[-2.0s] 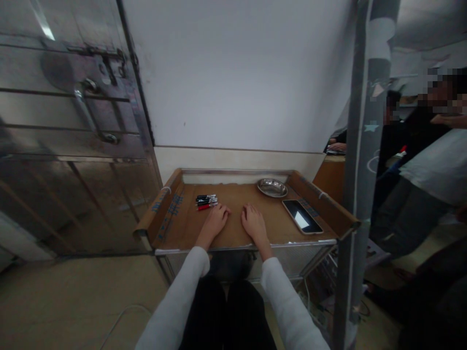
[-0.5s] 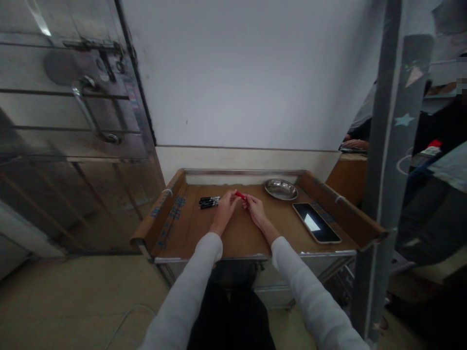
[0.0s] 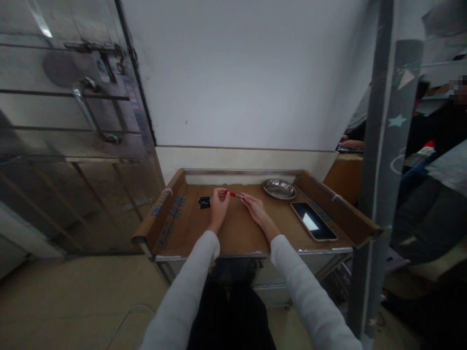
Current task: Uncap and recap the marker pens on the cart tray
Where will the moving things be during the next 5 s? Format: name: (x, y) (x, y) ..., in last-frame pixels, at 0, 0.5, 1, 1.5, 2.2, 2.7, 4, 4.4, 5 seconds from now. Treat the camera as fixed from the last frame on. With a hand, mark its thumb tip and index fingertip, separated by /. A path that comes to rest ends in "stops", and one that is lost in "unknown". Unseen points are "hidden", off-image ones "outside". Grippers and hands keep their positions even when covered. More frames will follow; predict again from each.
black marker pen: (206, 206) (206, 206) (206, 206) (206, 206) (212, 205) (230, 203) (235, 205) stops
left hand: (228, 192)/(225, 191) (225, 194)/(225, 190) (229, 200)/(234, 200) (235, 204)/(235, 203) (214, 206)/(212, 204) (231, 205)/(230, 203) (229, 204)/(232, 203) (226, 217)/(229, 214) (230, 199)/(231, 199)
right hand: (244, 196)/(243, 195) (247, 196)/(247, 194) (239, 206)/(236, 205) (245, 203)/(244, 203) (239, 204)/(238, 203) (241, 198)/(237, 200) (247, 201)/(245, 199) (237, 211)/(232, 209) (241, 209)/(242, 210)

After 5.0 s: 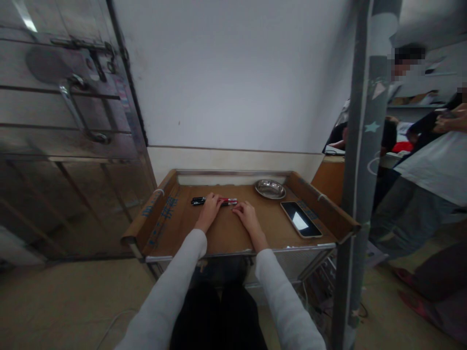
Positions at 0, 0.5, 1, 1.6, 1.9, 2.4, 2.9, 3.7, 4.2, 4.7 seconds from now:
black marker pen: (200, 204) (200, 204) (200, 204) (202, 202) (217, 204) (227, 203) (225, 202) (226, 207) stops
left hand: (222, 200)/(223, 200) (228, 208)/(230, 206) (222, 204)/(224, 204) (204, 205)/(203, 204) (216, 204)/(219, 203) (224, 205)/(226, 201) (219, 203)/(219, 200) (222, 209)/(225, 209) (223, 208)/(225, 209) (204, 205)/(204, 202)
right hand: (233, 209)/(233, 210) (233, 209)/(228, 209) (237, 204)/(232, 203) (238, 200)/(234, 204) (233, 200)/(229, 203) (234, 203)/(231, 201) (241, 203)/(241, 201) (233, 212)/(232, 211) (237, 207)/(236, 207) (241, 206)/(238, 206)

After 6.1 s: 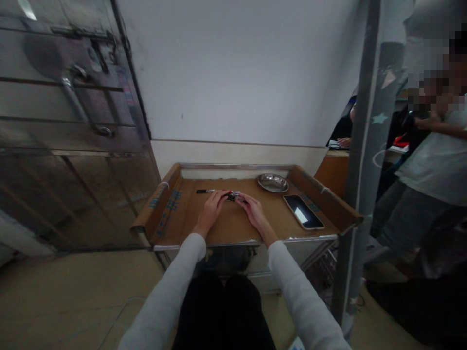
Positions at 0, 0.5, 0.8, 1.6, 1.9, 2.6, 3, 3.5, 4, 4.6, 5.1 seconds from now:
black marker pen: (206, 192) (206, 192) (206, 192) (206, 192) (206, 192) (207, 191) (215, 196) (232, 198) (236, 197) (230, 205) (229, 204)
left hand: (227, 199)/(230, 192) (222, 197)/(224, 194) (224, 204)/(226, 203) (227, 206)/(228, 206) (226, 203)/(228, 203) (208, 195)/(209, 190) (216, 197)/(217, 196) (229, 200)/(232, 194) (231, 204)/(237, 192) (226, 203)/(227, 203) (225, 207)/(228, 206)
right hand: (244, 196)/(241, 195) (243, 197)/(243, 194) (237, 200)/(237, 197) (237, 206)/(233, 204) (237, 205)/(235, 204) (242, 200)/(239, 199) (242, 196)/(240, 195) (239, 199)/(236, 198) (240, 198)/(237, 196) (246, 198)/(246, 195) (231, 212)/(227, 207)

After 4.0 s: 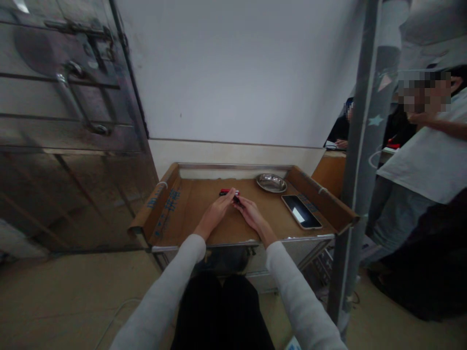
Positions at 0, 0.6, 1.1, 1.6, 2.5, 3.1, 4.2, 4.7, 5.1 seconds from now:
black marker pen: (235, 197) (229, 205) (228, 205) (231, 204) (230, 204) (230, 204) (230, 203) (230, 200) (229, 204)
left hand: (230, 204)/(236, 192) (225, 203)/(226, 203) (223, 207)/(227, 206) (226, 206)/(227, 205) (207, 201)/(206, 199) (210, 201)/(210, 198) (226, 203)/(227, 203) (230, 204)/(232, 200) (232, 205)/(231, 204)
right hand: (239, 198)/(236, 196) (245, 198)/(245, 195) (230, 213)/(225, 207) (237, 206)/(236, 205) (249, 204)/(249, 202) (248, 203)/(247, 202) (237, 203)/(234, 202) (236, 203)/(233, 201) (246, 202)/(245, 201)

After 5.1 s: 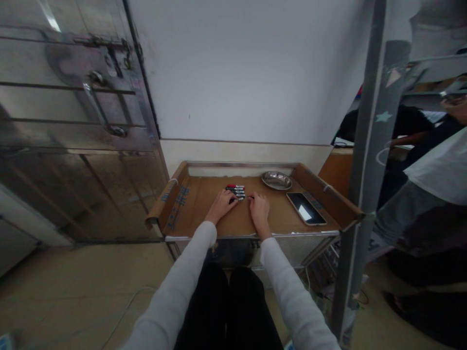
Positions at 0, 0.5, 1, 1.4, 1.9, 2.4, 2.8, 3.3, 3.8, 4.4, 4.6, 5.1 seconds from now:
black marker pen: (237, 195) (237, 195) (237, 195) (236, 196) (237, 197) (238, 194) (235, 199) (217, 193) (216, 191) stops
black marker pen: (235, 200) (229, 193) (214, 190) stops
left hand: (237, 201)/(237, 200) (232, 193)/(233, 192) (225, 194)/(228, 193) (233, 202)/(234, 202) (236, 199)/(238, 198) (234, 196)/(239, 193) (238, 201)/(237, 200) (225, 193)/(224, 192) (225, 191)/(228, 189) (233, 195)/(235, 195) stops
right hand: (252, 198)/(250, 198) (242, 199)/(238, 186) (243, 199)/(241, 198) (242, 200)/(242, 200) (240, 200)/(237, 198) (246, 196)/(245, 195) (249, 198)/(248, 198) (243, 200)/(240, 187) (244, 196)/(242, 194) (243, 195)/(242, 195) (246, 194)/(245, 194) (240, 196)/(239, 195)

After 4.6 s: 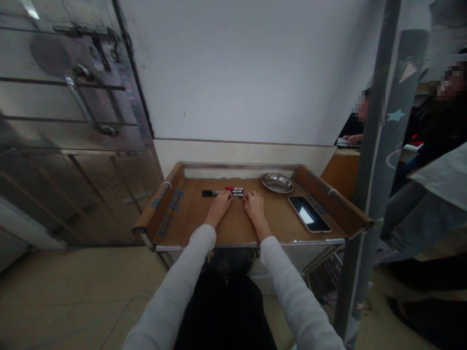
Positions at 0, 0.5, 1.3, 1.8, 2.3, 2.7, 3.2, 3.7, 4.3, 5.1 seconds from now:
black marker pen: (235, 192) (235, 192) (235, 192) (235, 192) (234, 192) (235, 192) (234, 192) (236, 192) (235, 195) (213, 197)
black marker pen: (236, 195) (236, 196) (234, 199) (213, 196) (209, 195) stops
left hand: (231, 199)/(233, 199) (233, 199)/(235, 200) (236, 200)/(236, 199) (216, 198)/(216, 197) (227, 197)/(228, 195) (230, 195)/(231, 194) (230, 194)/(234, 196) (232, 194)/(236, 191) (237, 197)/(239, 194) (215, 198)/(219, 195)

